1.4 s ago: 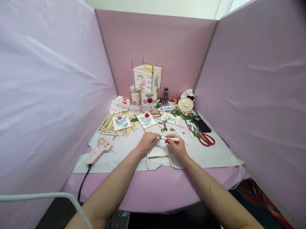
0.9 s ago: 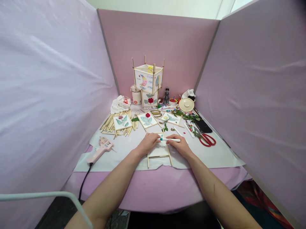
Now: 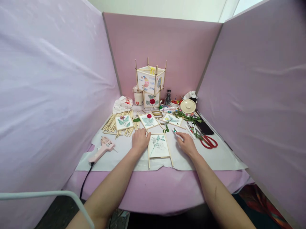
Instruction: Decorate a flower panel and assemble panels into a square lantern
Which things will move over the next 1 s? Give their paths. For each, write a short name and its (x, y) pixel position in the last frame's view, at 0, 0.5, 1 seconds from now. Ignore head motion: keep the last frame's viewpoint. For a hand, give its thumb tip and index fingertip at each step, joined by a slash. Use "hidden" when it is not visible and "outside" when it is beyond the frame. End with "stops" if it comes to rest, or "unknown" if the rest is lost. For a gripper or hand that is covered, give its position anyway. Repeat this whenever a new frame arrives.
stick-framed panel with green leaf drawing: (159, 146) (160, 144) (174, 129)
left hand: (150, 133)/(147, 135) (149, 133)/(148, 136) (163, 138)/(163, 135)
right hand: (179, 138)/(176, 133) (168, 142)/(169, 145) (182, 132)/(181, 130)

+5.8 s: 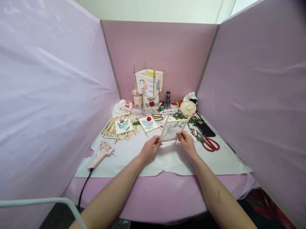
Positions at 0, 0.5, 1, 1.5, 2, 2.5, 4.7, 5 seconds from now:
stick-framed panel with green leaf drawing: (173, 130) (212, 120) (190, 120) (173, 130) (172, 138) (171, 137) (156, 133) (157, 132)
stick-framed panel with red rose: (148, 123) (149, 123) (150, 126) (140, 125) (154, 130) (157, 133) (150, 135) (149, 134)
left hand: (161, 143)/(162, 139) (146, 130)/(145, 128) (144, 126)/(143, 124) (135, 126)/(135, 121) (149, 128)/(149, 125) (153, 130)/(154, 127) (155, 127)/(159, 131) (141, 117)/(144, 114)
right hand: (179, 133)/(177, 136) (209, 127)/(206, 132) (194, 128)/(191, 130) (180, 134)/(179, 137) (176, 137)/(175, 140) (176, 136)/(175, 139) (160, 132)/(159, 133) (161, 131)/(160, 133)

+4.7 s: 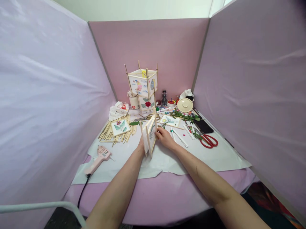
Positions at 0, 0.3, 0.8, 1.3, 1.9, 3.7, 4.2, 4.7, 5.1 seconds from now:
stick-framed panel with green leaf drawing: (152, 134) (153, 133) (154, 134) (157, 131) (155, 119) (153, 110) (152, 111) stops
stick-framed panel with red rose: (146, 137) (145, 136) (149, 139) (151, 134) (151, 118) (149, 109) (149, 110) stops
cream lidded pot: (185, 106) (185, 106) (185, 106) (185, 106) (183, 104) (186, 96) stops
left hand: (150, 128)/(155, 132) (134, 120)/(138, 116) (151, 133)/(153, 129) (154, 126)/(153, 129) (154, 116)/(151, 120) (152, 116)/(152, 118) (153, 116)/(152, 121) stops
right hand: (156, 133)/(155, 134) (157, 132)/(156, 134) (158, 131)/(155, 132) (161, 130)/(158, 132) (187, 107)/(187, 102) (188, 109)/(189, 111) (185, 109)/(186, 108) (189, 112)/(188, 111) (188, 114)/(189, 111)

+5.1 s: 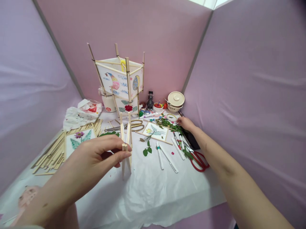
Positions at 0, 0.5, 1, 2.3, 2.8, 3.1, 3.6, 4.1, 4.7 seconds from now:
stick-framed panel with green leaf drawing: (129, 139) (129, 138) (130, 138) (129, 178) (131, 175) (132, 177) (126, 180) (120, 179) (118, 184)
stick-framed panel with red rose: (123, 139) (123, 138) (124, 138) (121, 181) (123, 177) (124, 179) (118, 184) (114, 187) (111, 192)
left hand: (130, 153)/(128, 157) (132, 152)/(130, 157) (131, 153)/(129, 158) (137, 161)/(133, 162) (135, 160)/(133, 160) (136, 160)/(133, 163) (135, 161)/(132, 166) (132, 160)/(129, 167) (128, 163)/(120, 173)

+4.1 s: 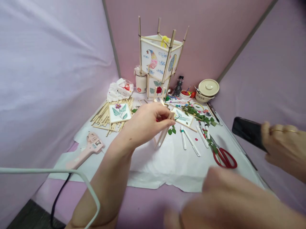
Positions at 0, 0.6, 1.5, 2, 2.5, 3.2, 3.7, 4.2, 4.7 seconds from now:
stick-framed panel with green leaf drawing: (164, 134) (162, 136) (161, 110) (175, 123) (169, 112) (162, 114) (162, 113) (162, 116) (168, 122)
stick-framed panel with red rose: (158, 137) (156, 140) (155, 116) (162, 116) (167, 116) (160, 118) stops
small dark elastic band: hidden (169, 116) (171, 145) (171, 153) (171, 153) (171, 153) (171, 153) hidden hidden
left hand: (175, 121)/(171, 127) (172, 122)/(164, 129) (155, 100)/(154, 99) (184, 112)/(180, 116) (159, 133)/(155, 111) (149, 134)/(150, 127) (150, 130)/(152, 123) (151, 125)/(152, 117) (181, 120)/(180, 118)
right hand: (205, 175)/(193, 158) (167, 116)/(169, 117) (174, 152)/(172, 155) (169, 134)/(169, 133) (174, 128)/(173, 127) (171, 134)/(168, 132) (171, 136)/(170, 135) (165, 138)/(168, 141) (165, 140)/(167, 143)

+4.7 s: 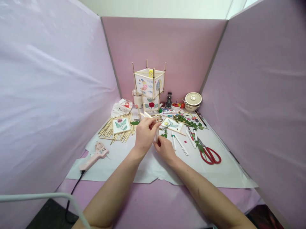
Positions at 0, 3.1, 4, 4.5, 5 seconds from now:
stick-framed panel with green leaf drawing: (155, 127) (152, 126) (151, 130) stops
stick-framed panel with red rose: (148, 124) (150, 127) (148, 132) stops
small dark elastic band: hidden (169, 163) (151, 121) (152, 124) (152, 124)
left hand: (160, 123)/(159, 122) (153, 121)/(153, 125) (153, 123)/(151, 127) (152, 125)/(151, 126) (150, 125)/(152, 125)
right hand: (156, 142)/(158, 145) (159, 148)/(163, 151) (155, 121)/(158, 120) (153, 124)/(161, 127) (157, 135)/(157, 137)

